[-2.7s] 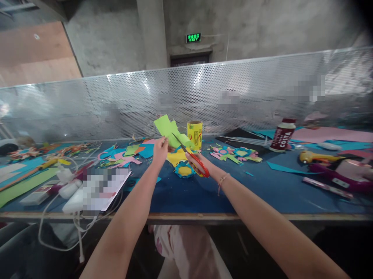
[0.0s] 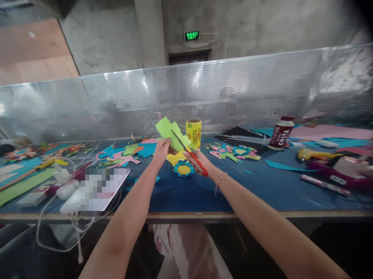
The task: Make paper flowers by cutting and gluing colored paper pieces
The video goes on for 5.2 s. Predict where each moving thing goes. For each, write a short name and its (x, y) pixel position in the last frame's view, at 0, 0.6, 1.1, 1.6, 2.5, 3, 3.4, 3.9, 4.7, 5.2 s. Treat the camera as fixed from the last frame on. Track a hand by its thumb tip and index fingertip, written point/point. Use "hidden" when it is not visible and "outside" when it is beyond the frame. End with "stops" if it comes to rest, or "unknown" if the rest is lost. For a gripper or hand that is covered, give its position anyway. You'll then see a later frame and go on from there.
red and yellow scissors: (191, 155) (192, 155) (195, 153) (197, 154) (187, 160) (191, 156) (190, 156) (189, 156) (190, 156) (203, 158)
large lime green paper sheet: (173, 134) (176, 136) (174, 139) (174, 142) (154, 132) (165, 131) (172, 133) (172, 133) (177, 135) (160, 139)
left hand: (172, 138)/(172, 144) (177, 140)/(176, 147) (166, 135)/(167, 141) (173, 142)/(171, 142) (162, 134)/(160, 134) (170, 137)/(166, 139) (177, 139)/(172, 144) (177, 139)/(173, 143) (180, 142)/(176, 144) (150, 138)/(149, 138)
right hand: (182, 155)/(192, 161) (183, 152)/(192, 161) (186, 155)/(197, 159) (189, 157)/(199, 160) (182, 155)/(187, 166) (188, 149)/(188, 162) (187, 149)/(186, 162) (184, 150)/(187, 162) (186, 147)/(188, 161) (188, 156)/(195, 159)

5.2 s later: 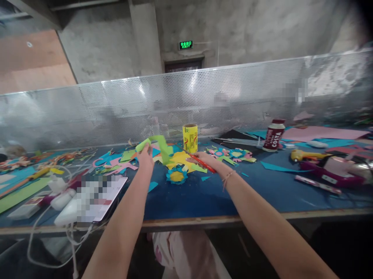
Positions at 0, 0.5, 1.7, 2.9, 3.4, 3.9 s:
red and yellow scissors: (200, 162) hidden (196, 163) (194, 164) (191, 163) (191, 162)
large lime green paper sheet: (157, 145) (129, 159) stops
small lime green paper strip: (196, 167) (196, 167) (182, 158) (166, 142) (174, 144) (173, 143)
left hand: (148, 144)/(146, 144) (164, 152)/(165, 152) (182, 162)/(181, 160) (164, 147)/(162, 145) (171, 147)/(169, 146) (171, 147)/(167, 146)

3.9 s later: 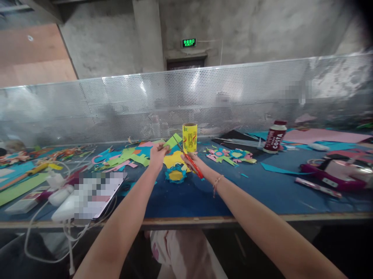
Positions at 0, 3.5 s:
left hand: (170, 145)/(167, 144) (180, 149)/(174, 154)

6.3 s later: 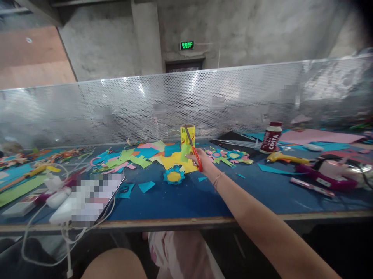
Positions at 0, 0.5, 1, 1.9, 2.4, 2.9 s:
small lime green paper strip: (185, 153) (185, 152) (186, 150) (181, 152) (167, 147) (165, 144)

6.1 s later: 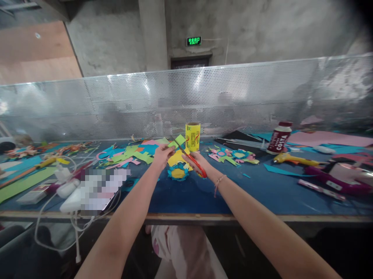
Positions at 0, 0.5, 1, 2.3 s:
red and yellow scissors: (191, 160) (192, 161) (196, 166) (193, 162)
small lime green paper strip: (176, 143) (174, 147) (177, 148) (168, 145)
right hand: (181, 156)/(190, 162) (181, 156)/(190, 163) (197, 161)/(198, 163) (184, 154)/(189, 158)

